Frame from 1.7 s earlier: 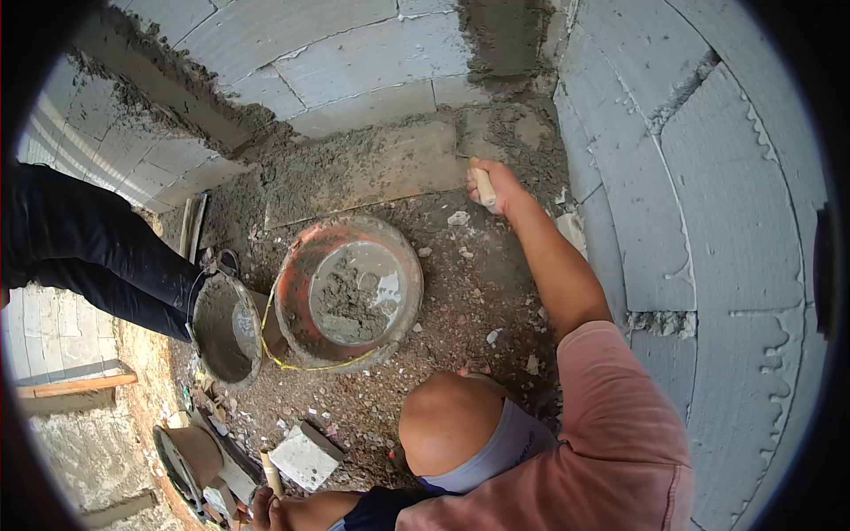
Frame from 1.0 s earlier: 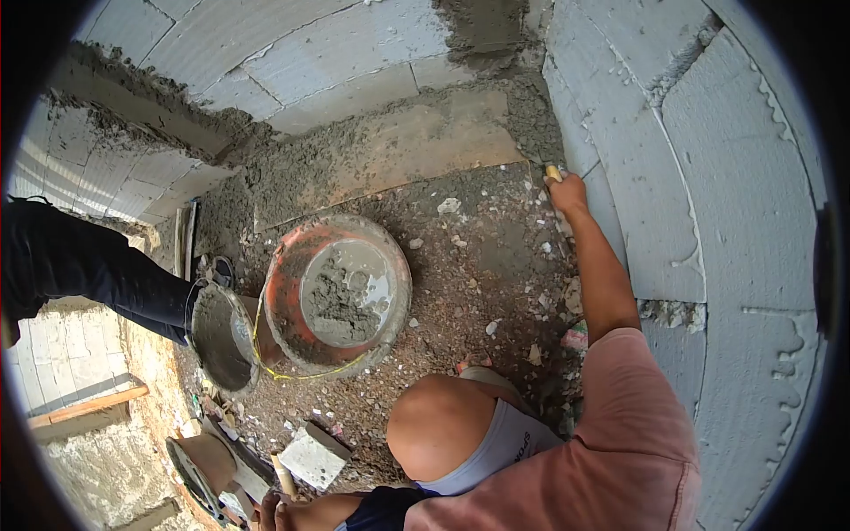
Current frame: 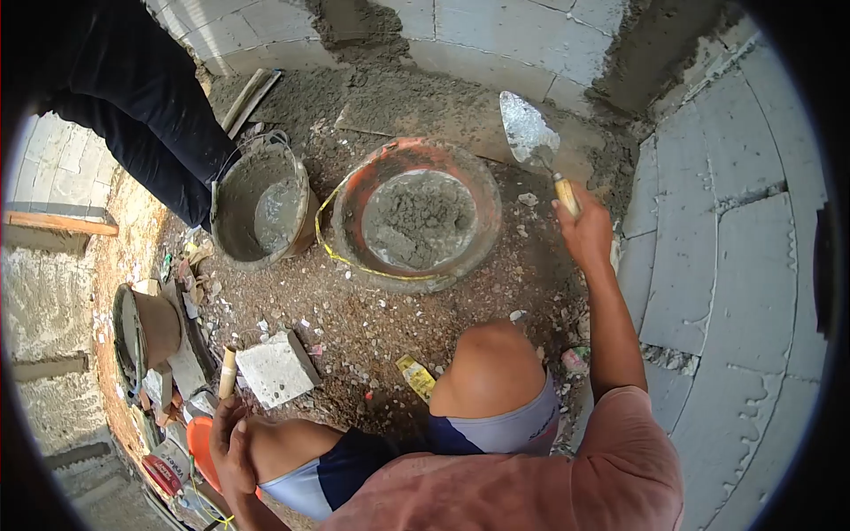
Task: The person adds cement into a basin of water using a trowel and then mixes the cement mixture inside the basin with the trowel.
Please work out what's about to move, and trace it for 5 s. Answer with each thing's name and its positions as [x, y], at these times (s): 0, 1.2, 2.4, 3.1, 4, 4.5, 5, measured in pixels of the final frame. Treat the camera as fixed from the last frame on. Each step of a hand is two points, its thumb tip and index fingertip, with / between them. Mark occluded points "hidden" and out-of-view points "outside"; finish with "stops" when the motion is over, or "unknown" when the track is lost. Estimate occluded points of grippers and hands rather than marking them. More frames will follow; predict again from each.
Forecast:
steel trowel with wooden handle: [541, 153] [619, 169] [582, 170] [439, 171] [418, 188] [406, 176] [412, 198]
left hand: [242, 426]/[233, 402] [239, 441]/[234, 420] [242, 417]/[233, 393] [287, 276]/[280, 259] [366, 273]/[374, 273] [370, 271]/[373, 276] [373, 274]/[376, 273]
right hand: [560, 206]/[568, 189] [611, 184]/[616, 193] [591, 228]/[605, 209] [489, 182]/[485, 168] [459, 185]/[463, 178] [413, 163]/[419, 157] [442, 171]/[447, 166]

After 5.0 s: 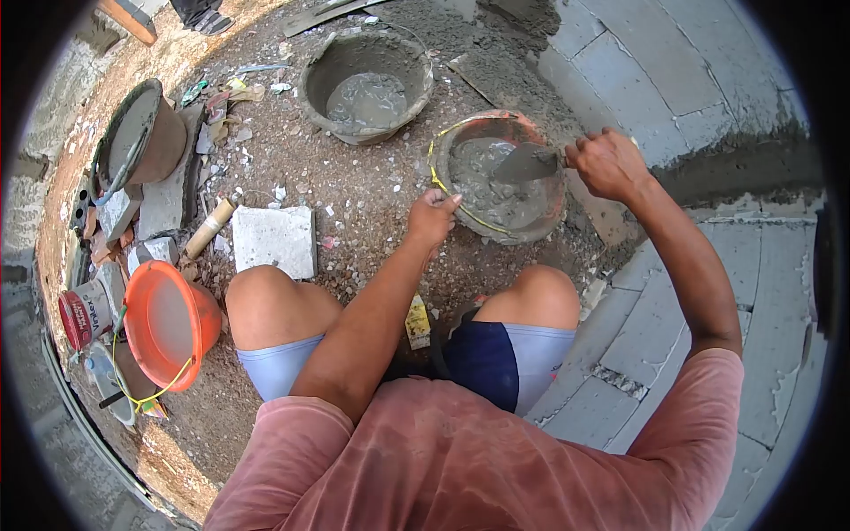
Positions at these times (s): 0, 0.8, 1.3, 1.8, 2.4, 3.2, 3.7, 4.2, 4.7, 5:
steel trowel with wooden handle: [545, 162] [526, 196] [513, 189] [509, 186] [524, 202] [540, 140] [509, 172] [539, 179] [522, 164] [513, 197]
right hand: [581, 161]/[583, 160] [539, 196]/[545, 204] [536, 198]/[539, 194] [532, 190]/[532, 189] [539, 206]/[541, 198] [569, 150]/[569, 146] [533, 166]/[537, 159] [554, 187]/[558, 184] [562, 179]/[566, 176] [536, 209]/[537, 201]

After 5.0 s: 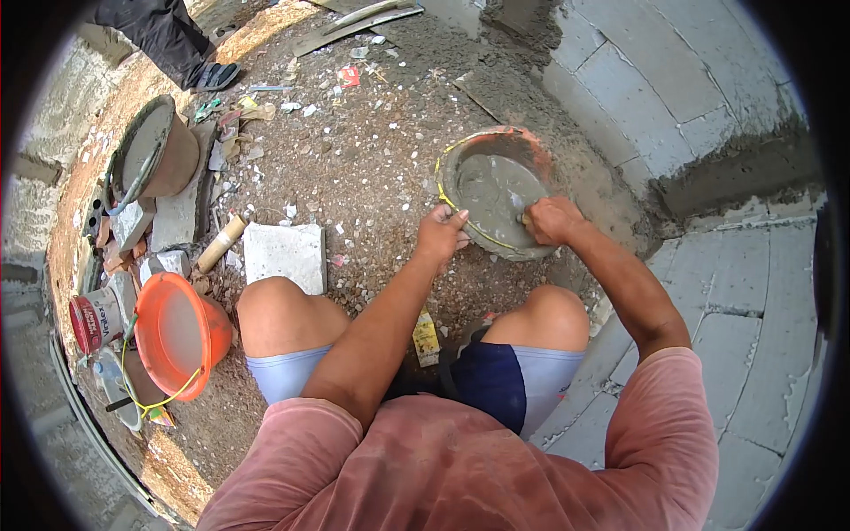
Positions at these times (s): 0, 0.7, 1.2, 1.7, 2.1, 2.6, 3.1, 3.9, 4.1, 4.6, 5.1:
steel trowel with wooden handle: [519, 214] [544, 207] [564, 193] [433, 148] [360, 91] [415, 116] [525, 164] [514, 91] [525, 86] [510, 82] [498, 101]
cement-stained orange basin with yellow handle: [501, 191] [504, 190] [486, 164] [366, 142] [304, 160] [305, 160] [326, 155] [316, 170] [316, 169] [319, 161] [323, 158]
left hand: [467, 212]/[467, 214] [468, 209]/[468, 212] [444, 136]/[446, 141] [307, 144]/[311, 150] [260, 175]/[262, 178] stops
right hand: [543, 225]/[544, 217] [571, 213]/[568, 206] [588, 231]/[597, 220] [478, 175]/[482, 159] [410, 126]/[406, 104] [445, 143]/[457, 132] [539, 181]/[547, 187] [526, 94]/[533, 99] [530, 89]/[537, 92] [518, 86]/[524, 84] [509, 106]/[518, 108]

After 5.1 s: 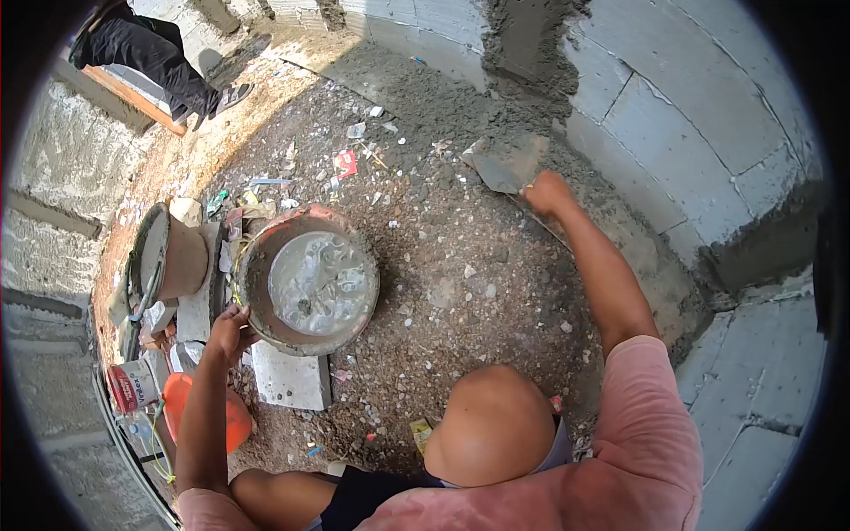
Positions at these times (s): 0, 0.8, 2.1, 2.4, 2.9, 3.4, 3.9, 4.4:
steel trowel with wooden handle: [509, 182] [504, 133] [311, 220] [487, 200] [567, 190] [555, 163] [349, 231] [585, 253]
right hand: [521, 188]/[535, 187] [514, 135]/[525, 145] [362, 209]/[359, 193] [504, 219]/[515, 224] [584, 201]/[592, 203] [571, 177]/[580, 174] [408, 237]/[400, 215] [601, 267]/[607, 266]

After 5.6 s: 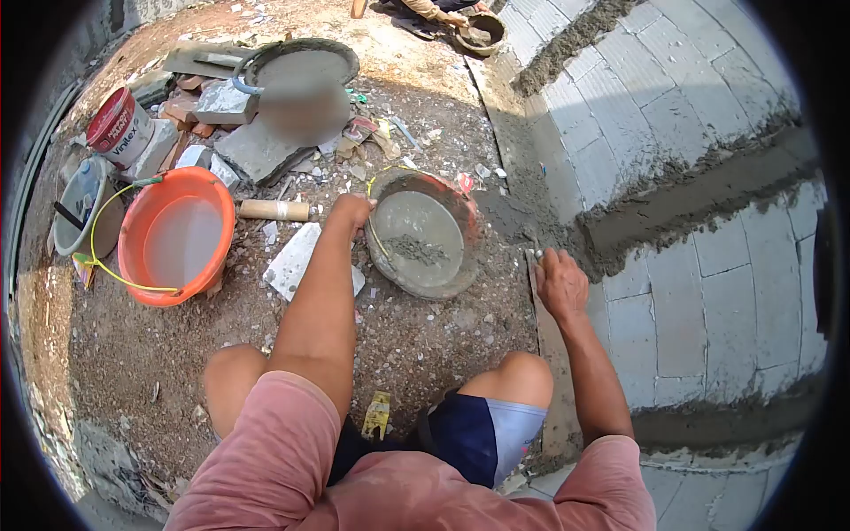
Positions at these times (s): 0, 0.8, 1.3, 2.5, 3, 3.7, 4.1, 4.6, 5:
steel trowel with wooden handle: [523, 230] [517, 123] [531, 250] [550, 224] [486, 198] [528, 237] [533, 223] [522, 202] [515, 199]
cement-stained orange basin with yellow handle: [422, 234] [419, 232] [425, 234] [414, 240] [424, 235] [410, 238] stops
right hand: [538, 267]/[548, 261] [548, 134]/[571, 157] [539, 262]/[543, 275] [550, 231]/[554, 234] [521, 216]/[529, 207] [535, 252]/[535, 255] [536, 230]/[534, 233] [526, 205]/[523, 209] [517, 207]/[513, 213]

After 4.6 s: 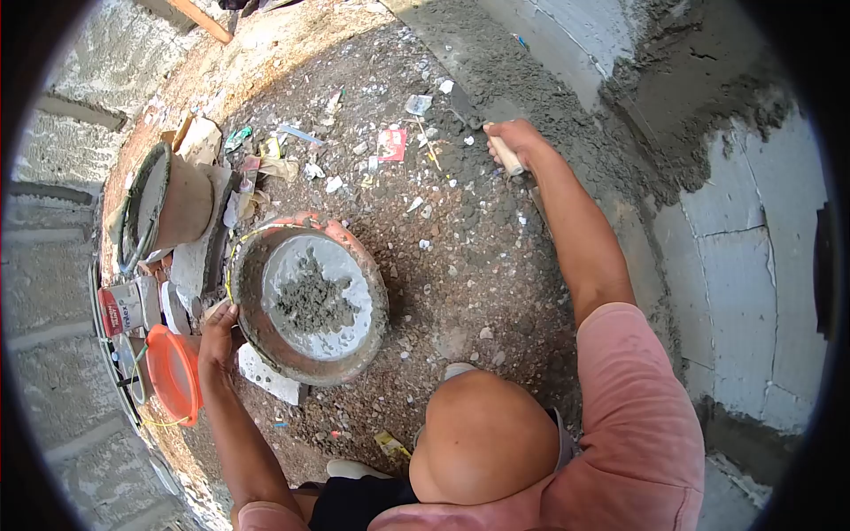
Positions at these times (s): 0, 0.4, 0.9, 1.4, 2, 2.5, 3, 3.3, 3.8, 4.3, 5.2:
steel trowel with wooden handle: [478, 123] [456, 131] [517, 109] [531, 87] [560, 132] [543, 129] [293, 251] [360, 207] [545, 190] [583, 159] [395, 169]
right hand: [487, 125]/[488, 132] [464, 144]/[469, 153] [511, 112]/[505, 121] [533, 88]/[525, 94] [564, 147]/[575, 153] [542, 154]/[556, 148] [366, 271]/[332, 251] [418, 262]/[419, 231] [549, 199]/[552, 206] [592, 176]/[599, 187] [447, 205]/[447, 170]

